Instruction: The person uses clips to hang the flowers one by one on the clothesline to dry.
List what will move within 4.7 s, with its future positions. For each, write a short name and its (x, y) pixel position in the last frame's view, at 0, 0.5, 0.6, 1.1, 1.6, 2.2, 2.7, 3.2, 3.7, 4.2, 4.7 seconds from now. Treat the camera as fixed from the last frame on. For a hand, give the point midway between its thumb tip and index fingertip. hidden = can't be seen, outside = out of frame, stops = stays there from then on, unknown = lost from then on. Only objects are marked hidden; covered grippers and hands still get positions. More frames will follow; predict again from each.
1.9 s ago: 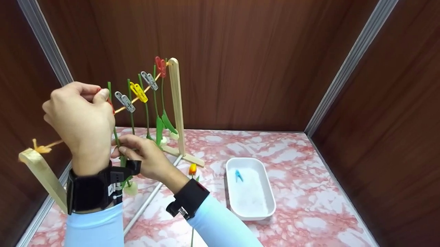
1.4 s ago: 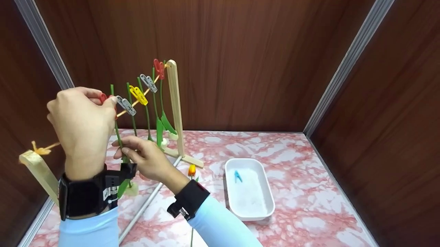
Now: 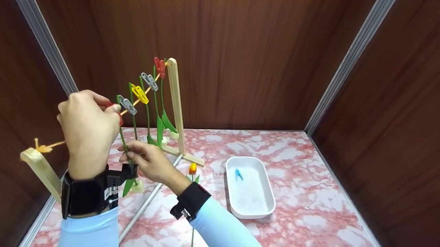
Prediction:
red clothespin: (115, 113) (110, 106) (108, 107) (111, 112) stops
blue clothespin: (239, 174) (239, 174) (239, 174) (239, 174) (239, 174) (239, 174) (237, 185) (245, 169) (227, 150) (213, 159) (212, 162)
left hand: (116, 101) (115, 98) (115, 97) (121, 87) (196, 141) (200, 162) (200, 171) (200, 165) (211, 155) (215, 155) (215, 156)
right hand: (128, 151) (139, 150) (145, 150) (189, 148) (244, 147) (240, 175) (244, 185) (247, 168) (229, 151) (216, 160) (214, 165)

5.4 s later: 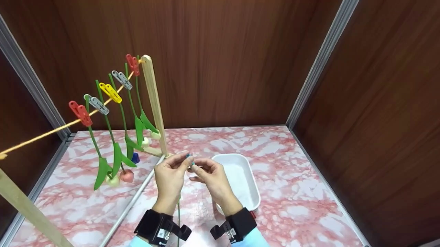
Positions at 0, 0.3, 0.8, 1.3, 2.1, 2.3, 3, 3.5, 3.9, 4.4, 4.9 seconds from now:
blue clothespin: (190, 161) (190, 163) (186, 159) (186, 157) (183, 158) (184, 158) (166, 152) (166, 152) (166, 151) (161, 144) (142, 131)
orange artificial tulip: (179, 202) (179, 202) (179, 202) (179, 202) (179, 202) (179, 202) (179, 202) (177, 200) (177, 200) (171, 189) (167, 161)
left hand: (195, 153) (193, 153) (192, 151) (189, 149) (189, 150) (189, 150) (168, 141) (168, 141) (169, 140) (164, 132) (145, 117)
right hand: (195, 163) (194, 163) (192, 161) (191, 160) (190, 159) (191, 159) (191, 180) (178, 207) (177, 208) (177, 189) (172, 162)

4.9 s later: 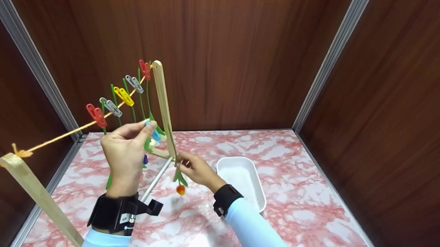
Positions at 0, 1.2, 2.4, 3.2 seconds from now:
blue clothespin: (154, 132) (70, 105) (83, 125) (70, 117)
orange artificial tulip: (176, 162) (90, 167) (95, 168) (94, 170)
left hand: (156, 119) (75, 96) (75, 104) (74, 103)
right hand: (180, 163) (93, 166) (98, 169) (98, 168)

